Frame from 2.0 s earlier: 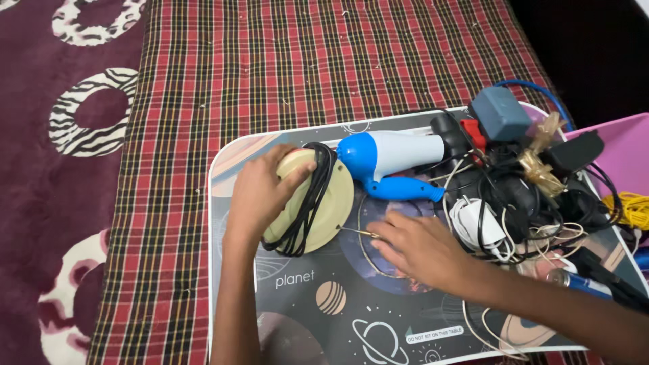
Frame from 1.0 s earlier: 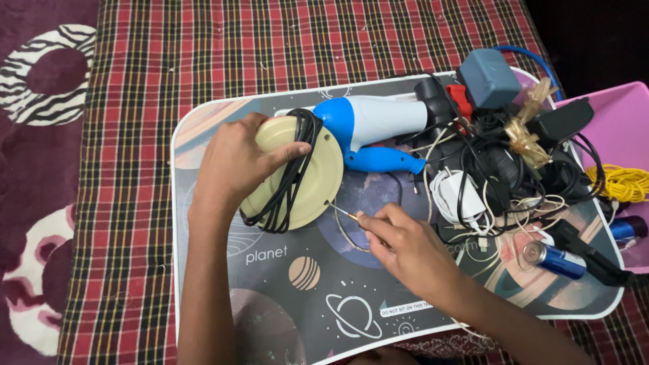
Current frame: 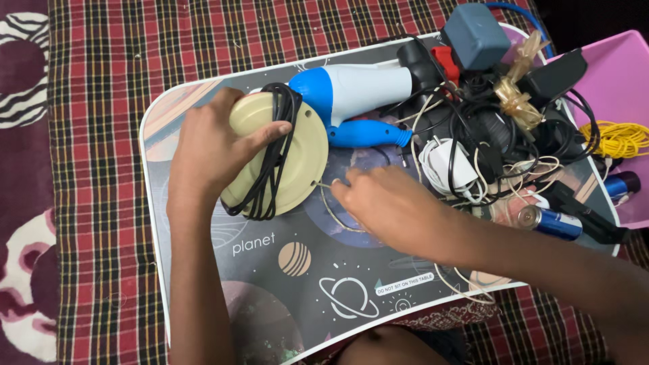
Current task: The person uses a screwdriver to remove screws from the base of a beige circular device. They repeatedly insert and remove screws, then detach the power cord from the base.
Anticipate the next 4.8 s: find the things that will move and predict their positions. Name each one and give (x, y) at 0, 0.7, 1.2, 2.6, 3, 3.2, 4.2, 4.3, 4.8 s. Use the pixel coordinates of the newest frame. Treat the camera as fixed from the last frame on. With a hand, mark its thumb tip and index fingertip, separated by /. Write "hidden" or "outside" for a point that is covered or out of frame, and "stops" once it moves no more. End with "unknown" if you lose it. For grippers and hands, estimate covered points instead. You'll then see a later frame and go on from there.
beige circular device wrapped in black cord: (274, 153) (272, 152) (274, 148) (273, 147) (289, 172) (295, 177) stops
screwdriver with amber handle: (343, 190) (350, 194) (353, 199) (410, 203) (371, 189) (373, 215) (342, 213) (341, 213) (324, 229)
left hand: (290, 128)/(248, 105) (285, 124)/(241, 105) (290, 123)/(249, 102) (275, 116)/(255, 97) (243, 163)/(236, 145) (291, 255)/(231, 164) (307, 246)/(234, 155) stops
right hand: (358, 212)/(353, 196) (344, 200)/(343, 188) (359, 193)/(347, 193) (414, 218)/(415, 188) (385, 208)/(359, 200) (390, 215)/(368, 194) (347, 224)/(333, 208) (347, 222)/(332, 206) (313, 243)/(310, 220)

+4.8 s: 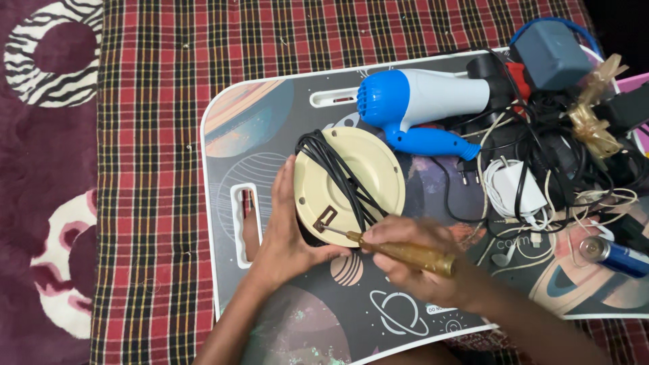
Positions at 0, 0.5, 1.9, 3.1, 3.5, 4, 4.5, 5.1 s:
beige circular device wrapped in black cord: (349, 187) (341, 187) (350, 202) (352, 202) (349, 199) (351, 201) stops
screwdriver with amber handle: (389, 249) (391, 214) (390, 239) (382, 213) (384, 207) (387, 222) stops
left hand: (348, 256)/(287, 163) (326, 241)/(286, 168) (318, 236)/(293, 178) (324, 238)/(297, 178) (324, 238)/(288, 180) (327, 240)/(288, 183) stops
right hand: (379, 263)/(374, 239) (382, 244)/(363, 223) (408, 270)/(385, 240) (431, 238)/(377, 213) (418, 232)/(378, 216) (412, 235)/(379, 226) (399, 229)/(378, 221) (393, 223)/(376, 219)

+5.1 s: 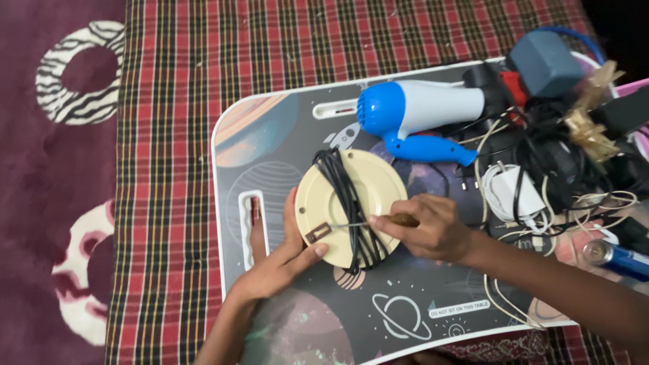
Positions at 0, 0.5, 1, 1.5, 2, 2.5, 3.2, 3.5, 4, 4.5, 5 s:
beige circular device wrapped in black cord: (351, 208) (348, 204) (351, 198) (354, 196) (352, 199) (349, 198) (355, 192) stops
screwdriver with amber handle: (383, 221) (380, 219) (393, 219) (396, 216) (431, 187) (438, 181) (372, 224) (370, 230) (337, 228) (324, 235) (350, 233)
left hand: (323, 243)/(294, 190) (326, 235)/(279, 186) (335, 218)/(302, 182) (324, 215)/(311, 194) (333, 211)/(313, 181) (329, 215)/(305, 177) (341, 236)/(300, 174) (341, 236)/(299, 175) (339, 239)/(297, 175) (338, 235)/(298, 177) (345, 234)/(295, 180)
right hand: (391, 226)/(373, 222) (401, 227)/(371, 218) (408, 234)/(383, 220) (405, 232)/(389, 216) (433, 199)/(431, 180) (439, 192)/(441, 171) (398, 243)/(382, 225) (393, 248)/(381, 234) (376, 255)/(347, 236) (379, 252)/(356, 245) (391, 261)/(341, 251)

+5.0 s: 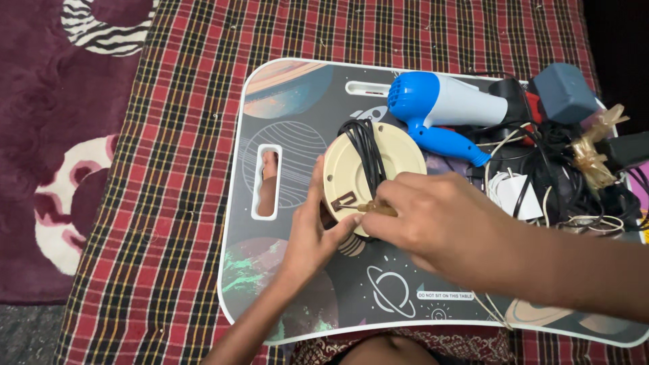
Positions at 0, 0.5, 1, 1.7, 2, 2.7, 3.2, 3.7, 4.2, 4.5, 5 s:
beige circular device wrapped in black cord: (374, 179) (383, 178) (387, 175) (377, 177) (378, 176) (372, 179) (374, 182) (374, 178) (374, 179) (375, 179) (370, 182)
screwdriver with amber handle: (373, 208) (370, 209) (371, 215) (444, 207) (439, 226) (406, 236) (393, 212) (391, 208) (393, 213) (393, 211) (369, 205)
left hand: (356, 217)/(318, 154) (368, 222)/(328, 152) (363, 216)/(326, 151) (356, 213)/(323, 157) (342, 200)/(318, 151) (341, 220)/(314, 160) (355, 224)/(319, 157) (356, 223)/(319, 155) (357, 223)/(320, 156) (356, 224)/(319, 157) (355, 221)/(337, 171)
right hand: (407, 243)/(362, 222) (414, 219)/(402, 193) (418, 249)/(388, 208) (439, 221)/(429, 195) (434, 242)/(429, 213) (423, 244)/(412, 217) (400, 227)/(402, 210) (399, 231)/(401, 210) (399, 235)/(402, 213) (401, 236)/(401, 214) (416, 225)/(383, 196)

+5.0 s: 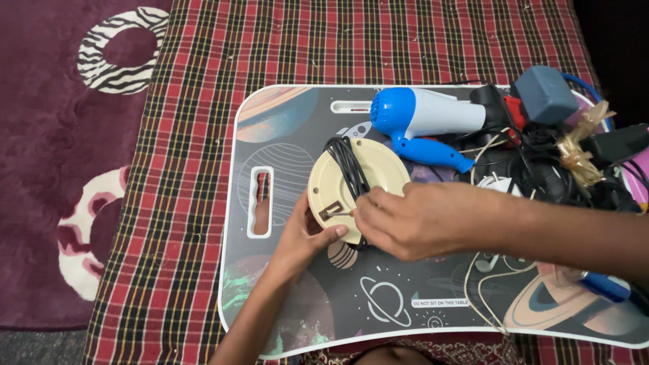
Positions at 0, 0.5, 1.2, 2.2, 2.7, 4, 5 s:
beige circular device wrapped in black cord: (359, 192) (364, 191) (368, 189) (365, 188) (363, 190) (370, 190) (375, 191)
screwdriver with amber handle: (353, 214) (340, 216) (334, 216) (368, 214) (369, 214) (334, 225) (336, 225)
right hand: (399, 231)/(365, 205) (381, 238)/(380, 224) (368, 242)/(352, 229) (393, 237)/(373, 211) (404, 247)/(365, 219) (379, 260)/(361, 242) (380, 239)/(344, 238)

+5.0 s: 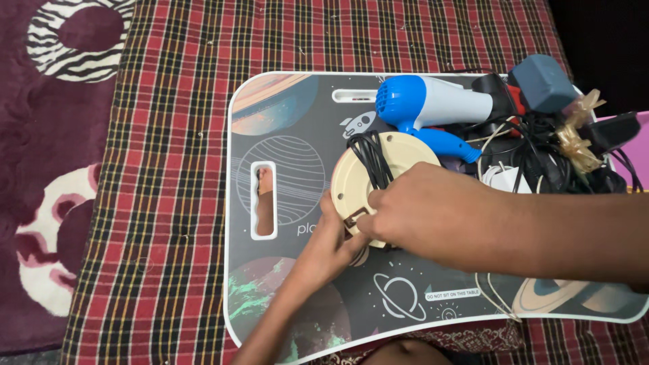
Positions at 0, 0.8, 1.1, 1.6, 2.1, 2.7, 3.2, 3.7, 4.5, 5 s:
beige circular device wrapped in black cord: (385, 187) (387, 184) (388, 183) (383, 182) (384, 179) (384, 180) (385, 188) (379, 174) (385, 190) (389, 191)
screwdriver with amber handle: (358, 223) (376, 216) (367, 220) (365, 220) (366, 216) (361, 220) (395, 215) (524, 235) (437, 216) (442, 196)
left hand: (368, 232)/(338, 186) (370, 228)/(342, 185) (369, 227)/(336, 180) (369, 232)/(333, 186) (365, 224)/(337, 184) (371, 226)/(336, 186) (380, 231)/(339, 188) (366, 198)/(343, 154) (375, 175)/(359, 139) (380, 179)/(369, 140)
right hand: (407, 235)/(367, 236) (419, 242)/(414, 223) (409, 244)/(414, 225) (402, 246)/(378, 226) (419, 237)/(419, 222) (412, 241)/(408, 226) (409, 219)/(406, 213) (529, 255)/(536, 234) (456, 238)/(464, 218) (457, 219)/(460, 198)

